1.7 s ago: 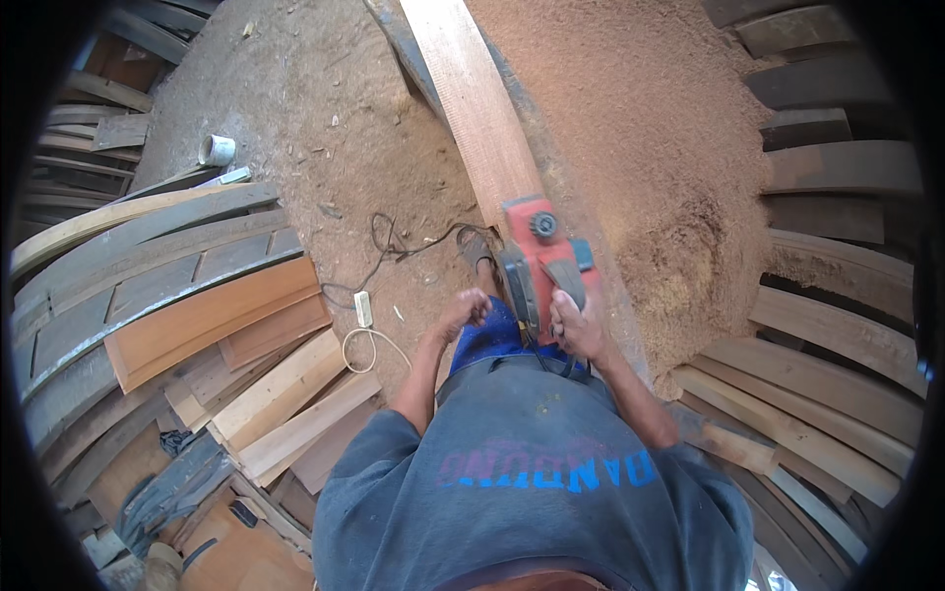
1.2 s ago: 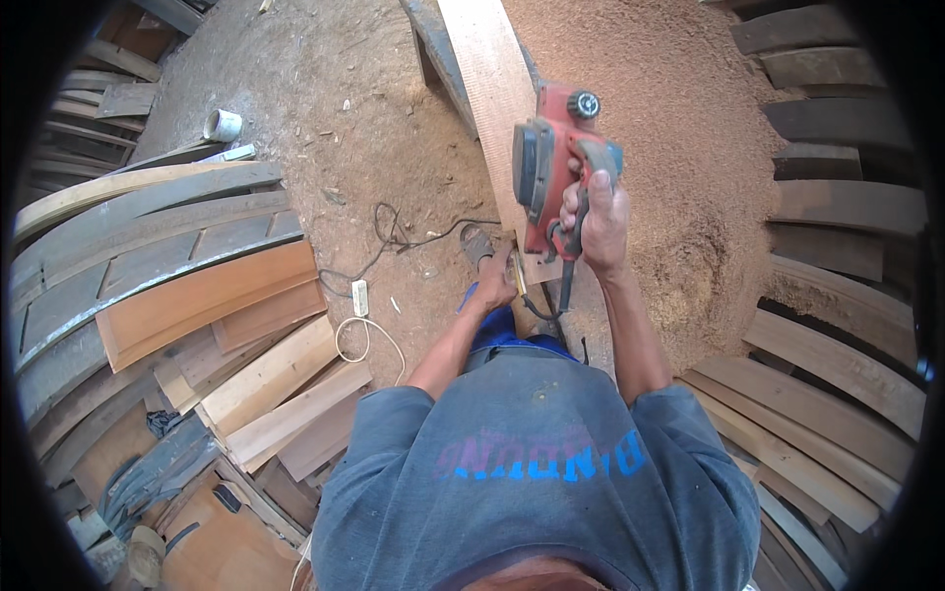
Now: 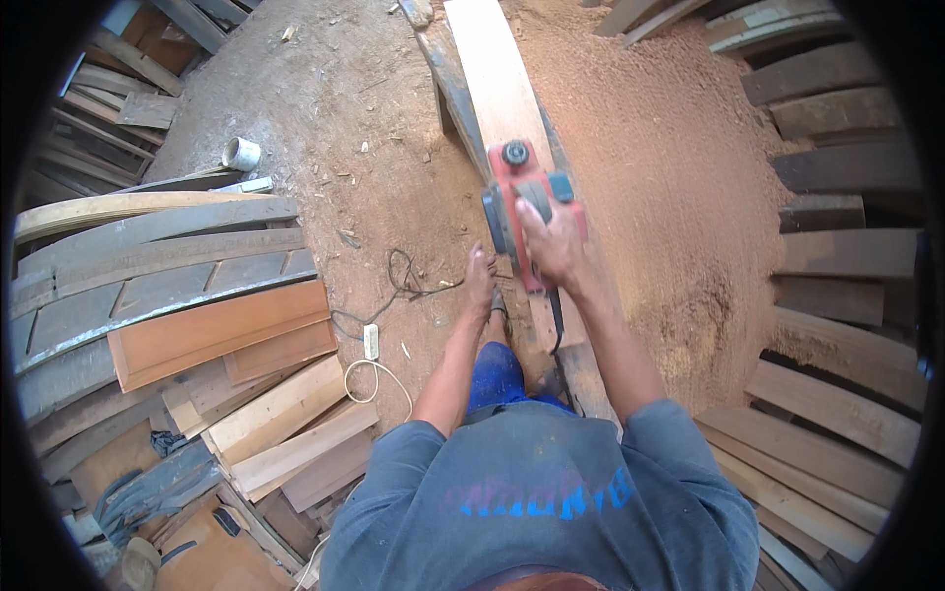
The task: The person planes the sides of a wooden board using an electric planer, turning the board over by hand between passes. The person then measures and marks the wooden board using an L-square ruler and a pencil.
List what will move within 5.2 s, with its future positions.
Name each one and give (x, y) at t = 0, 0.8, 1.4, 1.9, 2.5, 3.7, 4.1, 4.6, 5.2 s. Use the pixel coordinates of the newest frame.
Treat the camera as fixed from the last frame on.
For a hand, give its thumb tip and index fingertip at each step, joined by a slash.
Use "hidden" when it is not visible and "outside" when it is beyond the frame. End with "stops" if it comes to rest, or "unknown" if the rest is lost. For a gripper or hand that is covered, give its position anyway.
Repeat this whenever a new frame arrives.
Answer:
red electric planer: (529, 214) (525, 155) (569, 281) (502, 73) (505, 92) (599, 262) (607, 366) (607, 374) (619, 362)
long notched wooden board: (505, 111) (507, 163) (525, 157) (503, 138) (507, 159) (518, 175) (520, 180) (518, 164) (510, 177)
left hand: (481, 254)/(484, 249) (497, 218)/(493, 205) (482, 210)/(504, 201) (496, 233)/(486, 218) (494, 223)/(496, 224) (494, 295)/(484, 287) (618, 317)/(601, 300) (591, 311)/(578, 285) (515, 306)/(529, 294)
right hand: (523, 201)/(523, 216) (511, 127)/(519, 155) (564, 294)/(569, 293) (494, 36)/(495, 63) (492, 54)/(500, 83) (606, 260)/(595, 253) (612, 374)/(607, 360) (608, 387)/(599, 358) (620, 366)/(621, 355)

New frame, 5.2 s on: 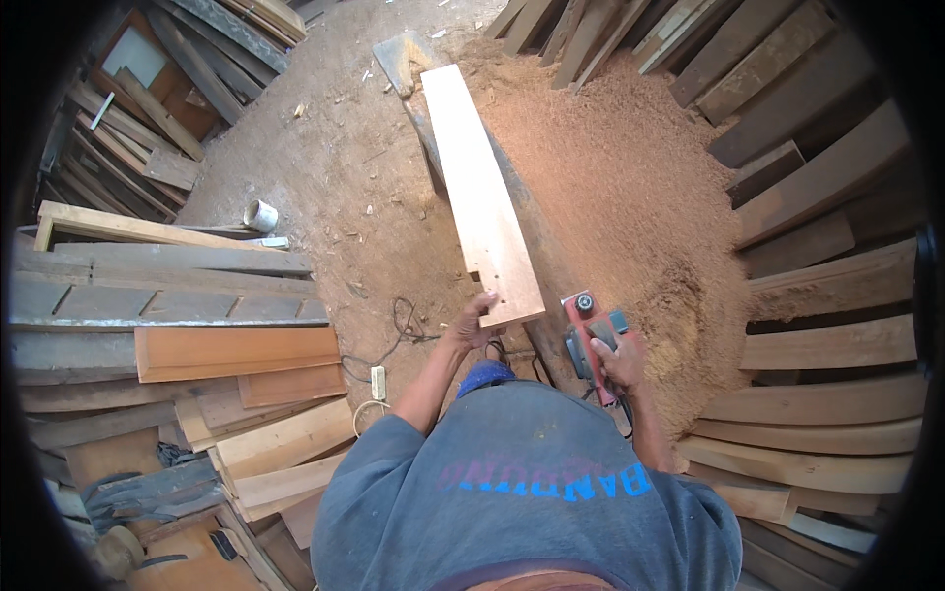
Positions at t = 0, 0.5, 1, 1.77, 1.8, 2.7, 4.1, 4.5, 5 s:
red electric planer: (595, 343) (590, 338) (589, 336) (589, 336) (589, 336) (569, 304) (546, 335) (498, 197) (476, 157)
long notched wooden board: (477, 192) (435, 126) (443, 126) (456, 129) (456, 130) (476, 201) (492, 214) (480, 196) (482, 220)
left hand: (490, 292)/(506, 291) (362, 171)/(427, 131) (369, 171)/(433, 130) (378, 172)/(445, 134) (378, 172)/(445, 135) (481, 299)/(496, 299) (465, 252)/(493, 245) (469, 262)/(490, 260) (474, 261)/(482, 260)
right hand: (595, 343)/(598, 339) (589, 350)/(593, 350) (588, 352)/(592, 351) (589, 350)/(597, 358) (589, 350)/(597, 358) (579, 304)/(573, 314) (546, 355)/(552, 340) (491, 185)/(499, 193) (479, 152)/(475, 156)

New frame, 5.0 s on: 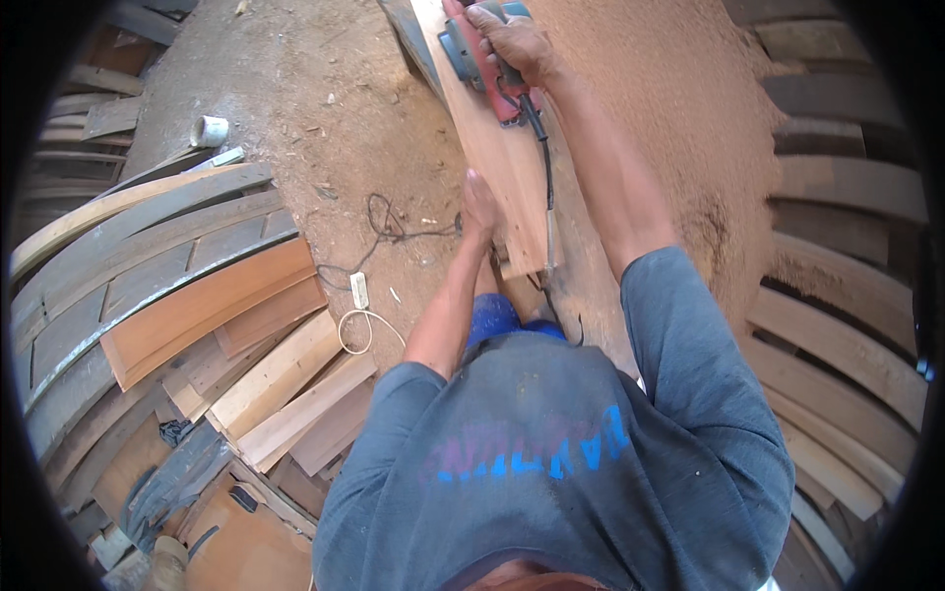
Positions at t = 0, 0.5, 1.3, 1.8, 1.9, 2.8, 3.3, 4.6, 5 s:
red electric planer: (487, 44) (544, 276) (500, 85) (563, 250) (557, 210) outside (610, 257) (609, 310) (609, 310)
long notched wooden board: (487, 118) (498, 94) (493, 110) (493, 92) (494, 67) (495, 81) (488, 84) (490, 97) (557, 62)
left hand: (476, 171)/(485, 165) (446, 168)/(473, 169) (459, 156)/(490, 146) (454, 152)/(491, 142) (459, 154)/(492, 142) (488, 167)/(496, 170) (501, 150)/(494, 147) (470, 260)/(451, 236) (501, 274)/(487, 251)
right hand: (494, 38)/(486, 42) (533, 301)/(538, 283) (486, 56)/(495, 87) (558, 285)/(561, 271) (548, 235)/(550, 231) outside (615, 250)/(609, 259) (637, 206)/(657, 170) (635, 201)/(648, 180)

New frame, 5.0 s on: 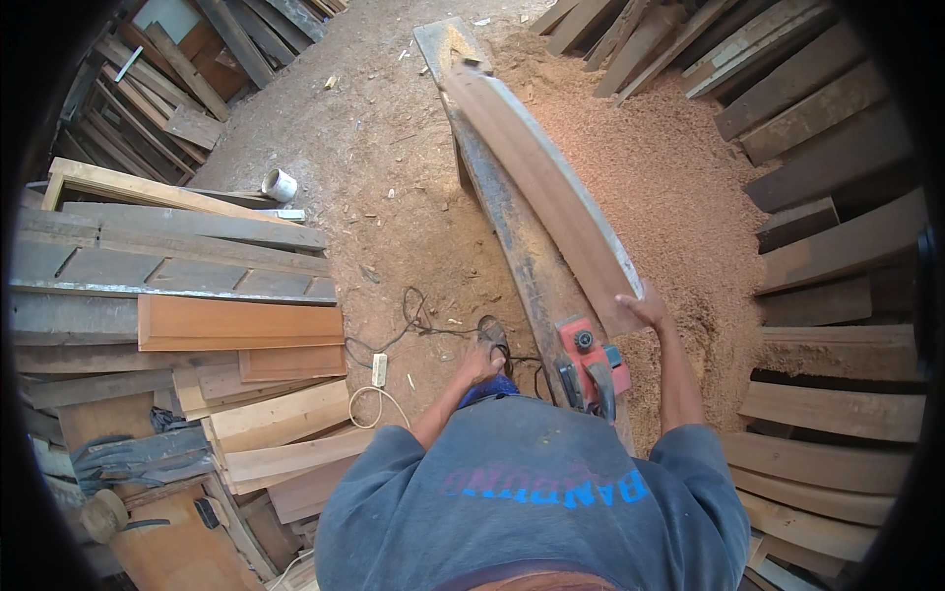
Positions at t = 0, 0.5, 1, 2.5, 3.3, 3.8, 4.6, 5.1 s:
red electric planer: (591, 369) (591, 369) (591, 369) (591, 369) (582, 369) (596, 354) (548, 292) (525, 261)
long notched wooden board: (554, 185) (529, 205) (508, 135) (475, 139) (487, 228) (512, 224) (510, 218) (501, 219)
left hand: (500, 363)/(490, 345) (533, 301)/(554, 293) (453, 195)/(503, 166) (393, 193)/(442, 160) (465, 312)/(474, 309) (494, 292)/(509, 293) (487, 294)/(510, 294) (482, 301)/(507, 296)
right hand: (615, 297)/(629, 281) (575, 283)/(561, 292) (572, 180)/(547, 172) (516, 187)/(515, 143) (591, 399)/(600, 379) (598, 373)/(598, 370) (544, 288)/(542, 289) (527, 248)/(520, 250)

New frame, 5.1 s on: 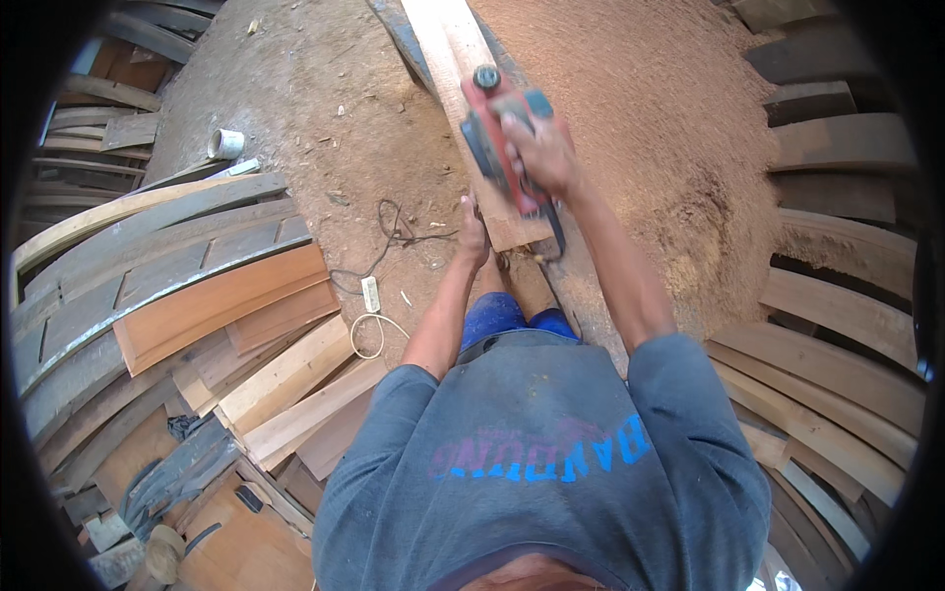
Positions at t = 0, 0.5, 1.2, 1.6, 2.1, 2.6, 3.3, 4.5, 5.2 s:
red electric planer: (505, 140) (522, 223) (554, 242) (531, 154) (461, 15) (522, 229) (422, 52) (491, 137) (575, 230)
long notched wooden board: (470, 96) (483, 99) (488, 108) (482, 72) (476, 83) (483, 104) (466, 82) (460, 60) (483, 85)
left hand: (464, 194)/(493, 184) (479, 194)/(500, 191) (466, 193)/(495, 183) (474, 200)/(501, 198) (484, 204)/(500, 193) (453, 194)/(499, 192) (463, 211)/(504, 211) (466, 201)/(496, 193) (481, 190)/(500, 184)
right hand: (507, 124)/(499, 129) (518, 242)/(524, 220) (557, 262)/(564, 226) (525, 163)/(530, 170) outside/(460, 15) (524, 245)/(524, 250) (424, 37)/(436, 62) (487, 135)/(494, 142) (583, 241)/(577, 249)

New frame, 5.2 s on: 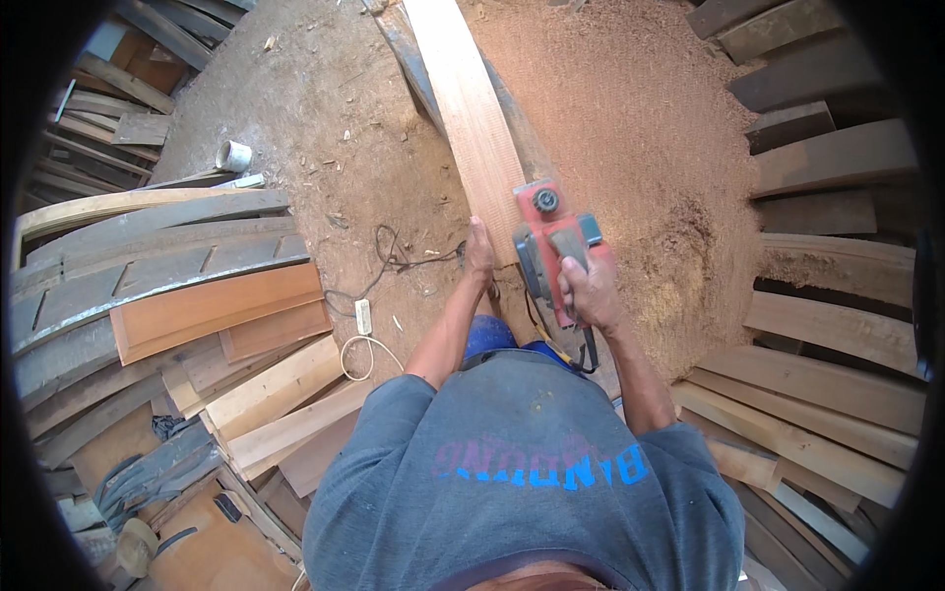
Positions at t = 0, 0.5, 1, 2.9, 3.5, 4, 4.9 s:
red electric planer: (557, 251) (537, 255) (507, 173) outside (519, 163) (525, 284) (459, 88)
long notched wooden board: (477, 118) (481, 135) (481, 135) (492, 128) (487, 141) stops
left hand: (472, 218)/(490, 213) (491, 268)/(494, 259) (533, 358)/(536, 345) (488, 126)/(447, 131) (478, 270)/(480, 262) (473, 248)/(497, 253) (485, 297)/(487, 294)
right hand: (564, 261)/(559, 270) (537, 274)/(542, 272) (503, 167)/(507, 181) outside (527, 147)/(517, 156) (526, 304)/(532, 304) (448, 69)/(457, 91)

